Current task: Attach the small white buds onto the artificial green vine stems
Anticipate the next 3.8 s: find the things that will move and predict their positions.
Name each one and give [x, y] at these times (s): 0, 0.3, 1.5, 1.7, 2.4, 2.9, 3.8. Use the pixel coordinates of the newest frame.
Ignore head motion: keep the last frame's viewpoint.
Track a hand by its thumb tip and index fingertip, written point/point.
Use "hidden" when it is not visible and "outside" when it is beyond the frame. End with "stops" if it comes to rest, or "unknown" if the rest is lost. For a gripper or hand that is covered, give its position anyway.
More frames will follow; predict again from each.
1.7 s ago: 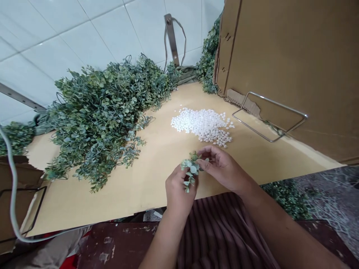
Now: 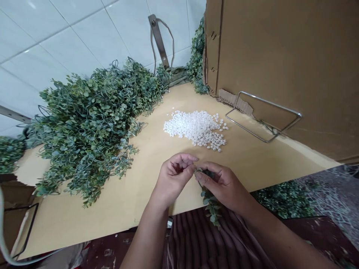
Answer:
green artificial vine sprig: [209, 197] [218, 199] [219, 198] [218, 199] [214, 199] stops
left hand: [201, 167]/[198, 163] [183, 145]/[184, 144] [201, 162]/[199, 158] [202, 167]/[198, 163] [198, 166]/[194, 165] [201, 166]/[194, 166] [201, 168]/[197, 164]
right hand: [196, 173]/[195, 177] [199, 169]/[200, 179] [202, 167]/[201, 176] [201, 169]/[202, 178] [201, 171]/[201, 179] [202, 171]/[201, 179] [204, 171]/[207, 182]

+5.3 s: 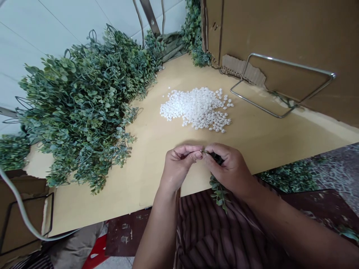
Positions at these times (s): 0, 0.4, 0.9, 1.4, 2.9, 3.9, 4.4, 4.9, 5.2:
green artificial vine sprig: [217, 185] [218, 172] [224, 164] [207, 161] [211, 160] stops
small white bud: [202, 152] [209, 136] hidden hidden hidden hidden hidden hidden hidden
left hand: [210, 153]/[203, 150] [229, 210]/[219, 180] [194, 168]/[195, 164] [206, 157]/[207, 152] [205, 149]/[202, 145] [206, 154]/[209, 150] [204, 150]/[202, 149] [205, 152]/[203, 150] [207, 154]/[204, 152]
right hand: [205, 154]/[205, 162] [208, 141]/[209, 148] [248, 147]/[250, 171] [206, 163]/[199, 158] [208, 153]/[216, 167] [208, 155]/[206, 162] [208, 155]/[208, 164] stops

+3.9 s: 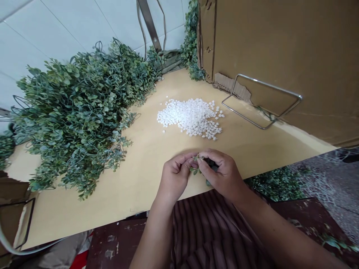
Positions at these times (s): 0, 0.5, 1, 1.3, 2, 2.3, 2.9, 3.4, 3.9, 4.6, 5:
small white bud: [164, 132] [164, 132] [164, 132] [164, 132] [164, 132] [164, 132] [164, 132] [164, 132] [164, 132] [163, 131] [172, 137]
left hand: [198, 159]/[201, 156] [196, 155]/[195, 154] [197, 157]/[196, 155] [199, 159]/[197, 157] [198, 162]/[195, 159] [199, 164]/[195, 162] [199, 163]/[194, 162] [188, 164]/[187, 158] [192, 163]/[190, 160] [163, 132]/[166, 130] [178, 137]/[174, 138]
right hand: [200, 160]/[198, 166] [200, 160]/[199, 169] [200, 160]/[200, 168] [200, 161]/[201, 169] [201, 164]/[201, 171] [198, 166]/[200, 174] [199, 165]/[197, 173] [198, 159]/[198, 166] [195, 165]/[196, 166] [199, 162]/[203, 169] [200, 160]/[206, 169]

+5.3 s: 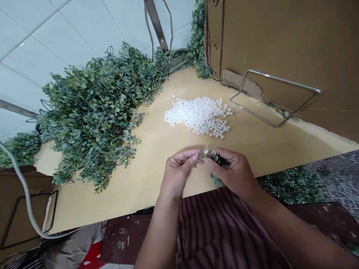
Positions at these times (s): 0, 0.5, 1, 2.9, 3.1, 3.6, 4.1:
green artificial vine sprig: hidden hidden hidden [131, 128] [176, 150] [190, 166] [202, 157]
left hand: [204, 158]/[201, 153] [204, 159]/[198, 155] [204, 158]/[199, 155] [117, 115]/[115, 122] [172, 133]/[171, 137] [199, 144]/[191, 148] [189, 153]/[188, 144]
right hand: [207, 160]/[210, 167] [207, 158]/[210, 165] [207, 159]/[211, 166] [234, 175]/[232, 165] [209, 156]/[206, 138] [206, 174]/[188, 168] [208, 158]/[201, 161]

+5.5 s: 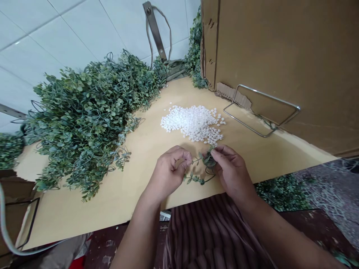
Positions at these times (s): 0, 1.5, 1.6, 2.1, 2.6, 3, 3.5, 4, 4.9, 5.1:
green artificial vine sprig: [203, 166] [198, 175] [197, 177] [196, 177] [197, 176] [197, 177] [198, 176] [199, 176] [202, 173] [204, 171]
small white bud: hidden [190, 154] [191, 156] [190, 160] [191, 159] [191, 159] [192, 160] [195, 162] [207, 165] [214, 162]
left hand: [187, 161]/[191, 167] [195, 154]/[194, 151] [195, 156]/[194, 155] [193, 159]/[190, 157] [194, 159]/[190, 157] [195, 160]/[190, 157] [196, 161]/[192, 158] [201, 164]/[194, 162] [200, 164]/[194, 160] [198, 160]/[195, 161]
right hand: [209, 150]/[210, 153] [197, 163]/[196, 164] [197, 164]/[195, 165] [197, 164]/[196, 167] [198, 165]/[199, 169] [198, 165]/[199, 170] [199, 165]/[200, 169] [199, 165]/[200, 169] [196, 168]/[195, 168] [200, 166]/[199, 167]

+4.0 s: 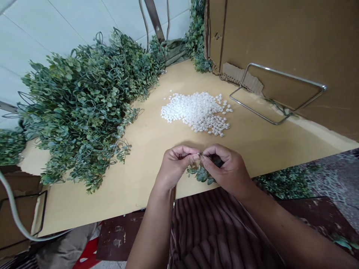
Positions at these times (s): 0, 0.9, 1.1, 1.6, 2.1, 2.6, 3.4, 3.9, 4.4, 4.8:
green artificial vine sprig: [204, 169] [207, 165] [209, 163] [210, 160] [211, 157] [212, 159] [211, 162] [211, 162] [212, 163] [209, 158]
small white bud: [199, 154] [212, 157] [220, 153] [229, 149] [229, 147] [229, 150] [223, 155] [224, 153] [226, 154] [228, 150]
left hand: [206, 156]/[199, 154] [205, 156]/[199, 152] [203, 152]/[199, 152] [190, 128]/[194, 129] [203, 152]/[197, 146] [206, 154]/[200, 149] [206, 153]/[201, 151] [206, 154]/[202, 150] [208, 151]/[203, 150] [194, 156]/[190, 147]
right hand: [203, 157]/[204, 161] [200, 161]/[199, 160] [205, 158]/[203, 159] [205, 153]/[203, 152] [209, 150]/[209, 152] [209, 150]/[211, 151] [207, 154]/[207, 157] [206, 154]/[207, 156] [207, 154]/[207, 157] [207, 150]/[207, 150]

